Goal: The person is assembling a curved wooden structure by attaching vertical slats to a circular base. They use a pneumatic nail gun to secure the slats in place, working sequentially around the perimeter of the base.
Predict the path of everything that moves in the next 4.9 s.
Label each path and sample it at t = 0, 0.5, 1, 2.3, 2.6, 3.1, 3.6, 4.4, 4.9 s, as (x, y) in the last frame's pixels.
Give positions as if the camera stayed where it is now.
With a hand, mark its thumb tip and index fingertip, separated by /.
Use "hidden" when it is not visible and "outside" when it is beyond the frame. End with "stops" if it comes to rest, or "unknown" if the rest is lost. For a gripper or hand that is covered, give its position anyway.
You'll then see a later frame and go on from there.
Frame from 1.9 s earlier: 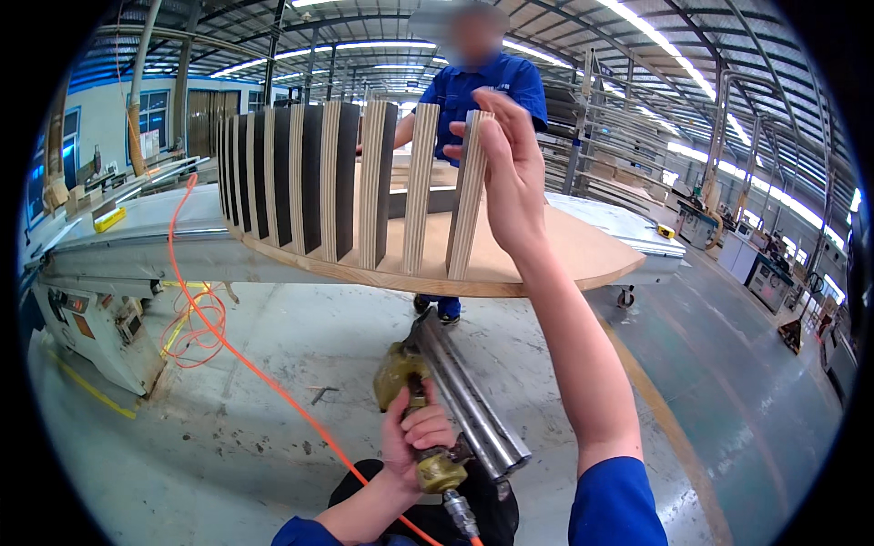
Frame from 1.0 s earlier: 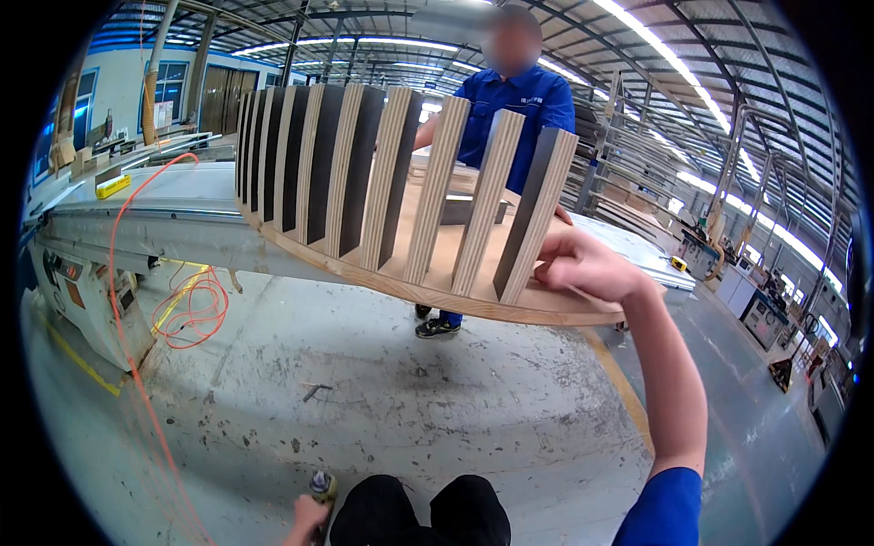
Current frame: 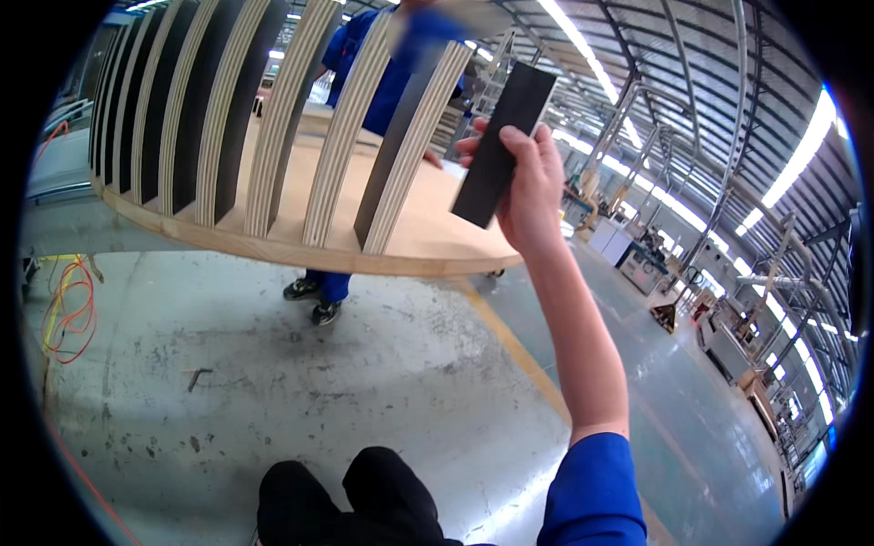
black-faced plywood slat: (503, 145) (459, 160) (459, 159) (494, 162) (493, 163) (453, 160) stops
left hand: (276, 528)/(269, 530) (263, 521)/(257, 522) (271, 525)/(266, 525) (487, 371)/(520, 342) (343, 263)/(343, 226) (366, 277)/(330, 248) (362, 277)/(332, 246) stops
right hand: (503, 128)/(500, 119) (469, 117)/(436, 141) (418, 188)/(419, 161) (453, 162)/(440, 180) (448, 179)/(438, 176) (407, 242)/(402, 181) (413, 260)/(398, 225) (418, 259)/(420, 247) (414, 260)/(425, 249)

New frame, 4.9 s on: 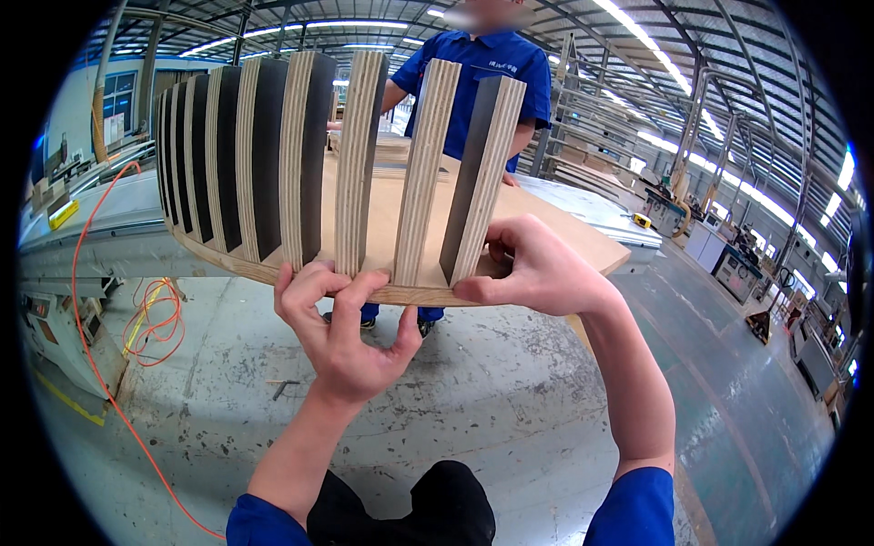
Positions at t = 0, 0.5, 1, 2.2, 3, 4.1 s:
black-faced plywood slat: (482, 182) (481, 180) (484, 182) (476, 181) (470, 213) (439, 181)
left hand: (409, 308)/(380, 279) (404, 308)/(375, 278) (409, 308)/(381, 277) (401, 307)/(373, 278) (404, 306)/(378, 274) (316, 491)/(309, 486)
right hand: (460, 288)/(478, 275) (460, 295)/(472, 270) (462, 290)/(480, 273) (572, 99)/(540, 92) (439, 67)/(442, 75) (455, 75)/(444, 69)

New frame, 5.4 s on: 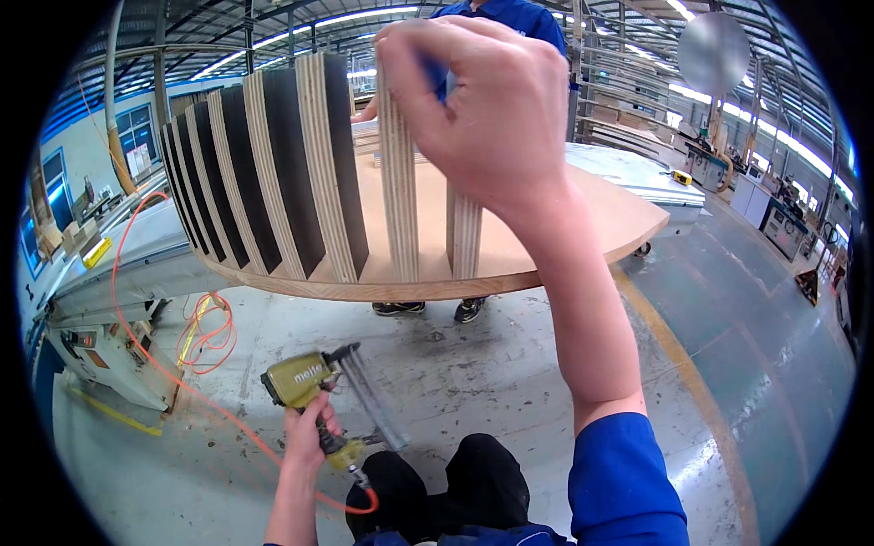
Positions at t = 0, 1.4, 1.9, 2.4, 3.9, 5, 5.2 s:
olive-green pneumatic nail gun: (325, 399) (446, 384) (463, 384) (445, 366) (473, 384) stops
left hand: (325, 394)/(331, 390) (412, 373)/(439, 370) (434, 369)/(459, 366) (417, 355)/(428, 387) (438, 360)/(463, 366) (444, 374)/(468, 379) (446, 374)/(461, 406)
right hand: (396, 43)/(403, 50) (379, 47)/(385, 48) (357, 102)/(364, 99) (377, 57)/(381, 56) (395, 49)/(400, 50) (386, 49)/(389, 46) (388, 49)/(391, 46)

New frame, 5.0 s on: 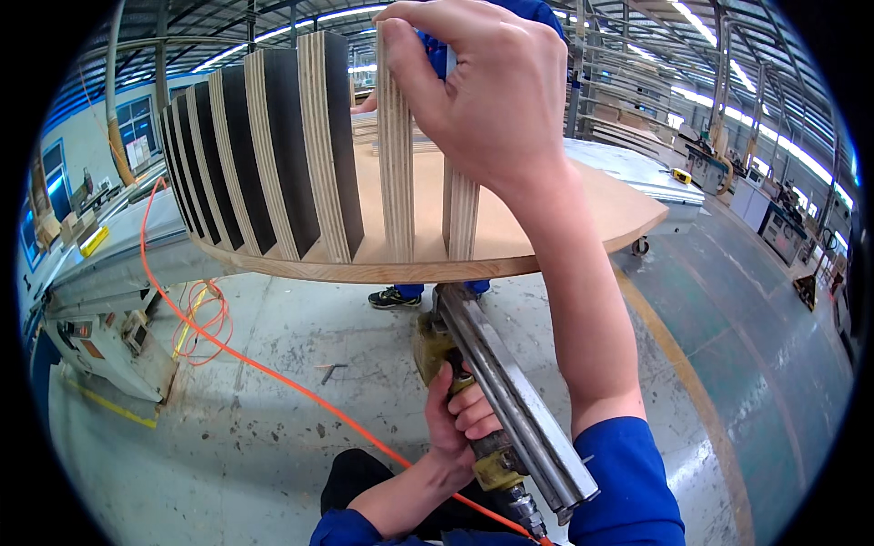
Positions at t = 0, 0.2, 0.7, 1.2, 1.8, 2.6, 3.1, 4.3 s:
olive-green pneumatic nail gun: (472, 379) (476, 378) (477, 385) (324, 401) (332, 447) hidden hidden hidden
black-faced plywood slat: (462, 194) (463, 191) (471, 191) (405, 144) stops
curved wooden base with upright slats: (427, 198) (427, 198) (427, 198) (427, 198) (427, 198) (427, 198) (427, 198) (490, 182)
left hand: (440, 364)/(465, 370) (443, 365)/(457, 398) (437, 370)/(461, 378) (301, 381)/(315, 370) (351, 455)/(344, 456) (392, 470)/(384, 469) (387, 469)/(383, 463) (310, 295)/(269, 265)
right hand: (389, 28)/(393, 27) (391, 28)/(394, 26) (392, 36)/(398, 34) (454, 232)/(479, 156) (446, 272)/(461, 235) (408, 282)/(436, 234) (394, 278)/(428, 237) (512, 284)/(524, 249)

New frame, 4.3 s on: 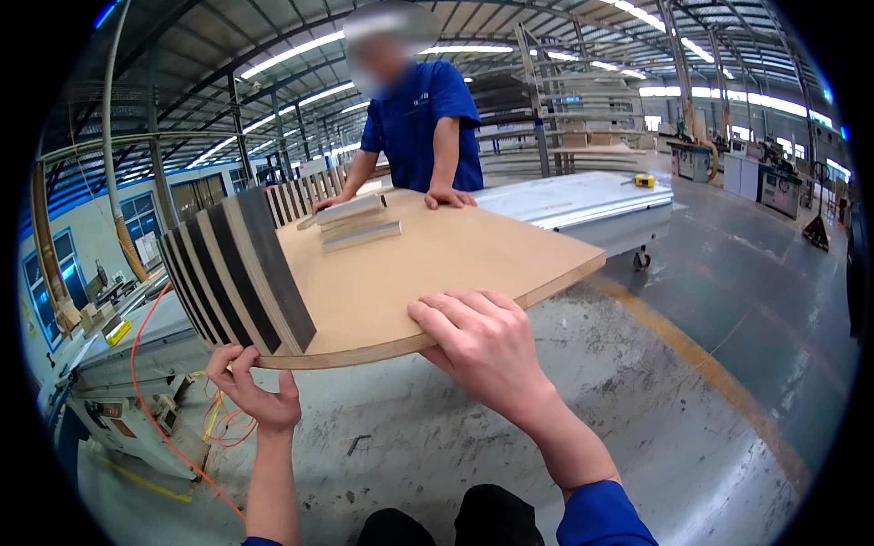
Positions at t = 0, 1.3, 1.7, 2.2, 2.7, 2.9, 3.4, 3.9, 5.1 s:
black-faced plywood slat: (362, 236) (362, 236) (362, 236) (362, 236) (395, 253) (374, 207) (341, 249) stops
curved wooden base with upright slats: (382, 266) (352, 285) (371, 279) (360, 284) stops
left hand: (284, 369)/(255, 350) (277, 375)/(254, 359) (325, 364)/(270, 351) (319, 364)/(271, 350) (315, 367)/(266, 350) stops
right hand: (430, 341)/(428, 311) (430, 338)/(421, 319) (437, 339)/(438, 312) (411, 249)/(398, 237) (412, 251)/(390, 245) (378, 219)/(375, 196) (309, 280)/(321, 241) (330, 351)/(338, 313) (336, 355)/(351, 322)

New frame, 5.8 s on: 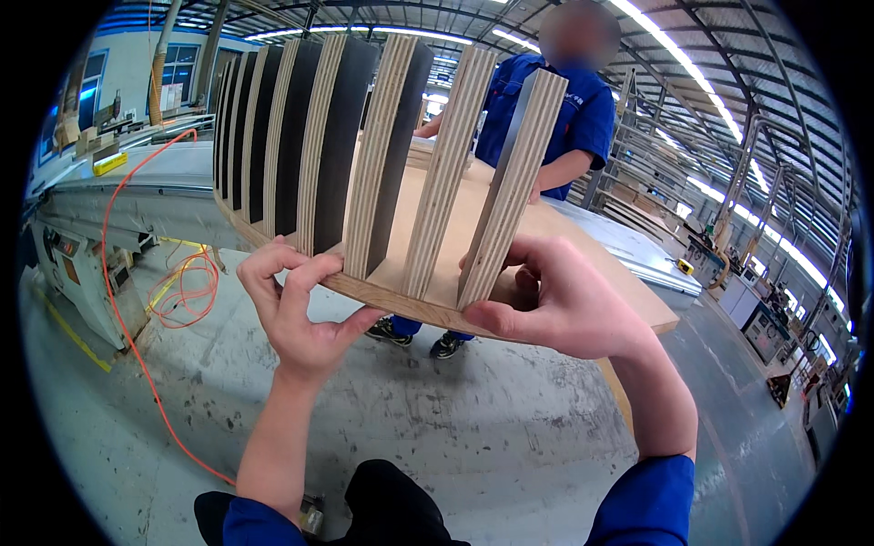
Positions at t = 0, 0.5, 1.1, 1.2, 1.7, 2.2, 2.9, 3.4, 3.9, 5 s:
black-faced plywood slat: (512, 191) (510, 192) (512, 190) (512, 190) (549, 193) (502, 189) (528, 200) (516, 198) stops
left hand: (395, 312)/(334, 262) (395, 314)/(334, 265) (394, 311)/(334, 261) (398, 320)/(334, 267) (422, 306)/(388, 274) (406, 310)/(345, 264) (425, 328)/(354, 272) (420, 321)/(347, 266) (418, 312)/(353, 265) (411, 314)/(350, 266)
right hand: (475, 312)/(474, 274) (480, 317)/(490, 294) (480, 317)/(488, 295) (482, 315)/(492, 294) (494, 288)/(489, 267) (474, 312)/(492, 293) (491, 323)/(479, 269) (477, 315)/(492, 287) (480, 312)/(497, 293) (471, 320)/(492, 290)

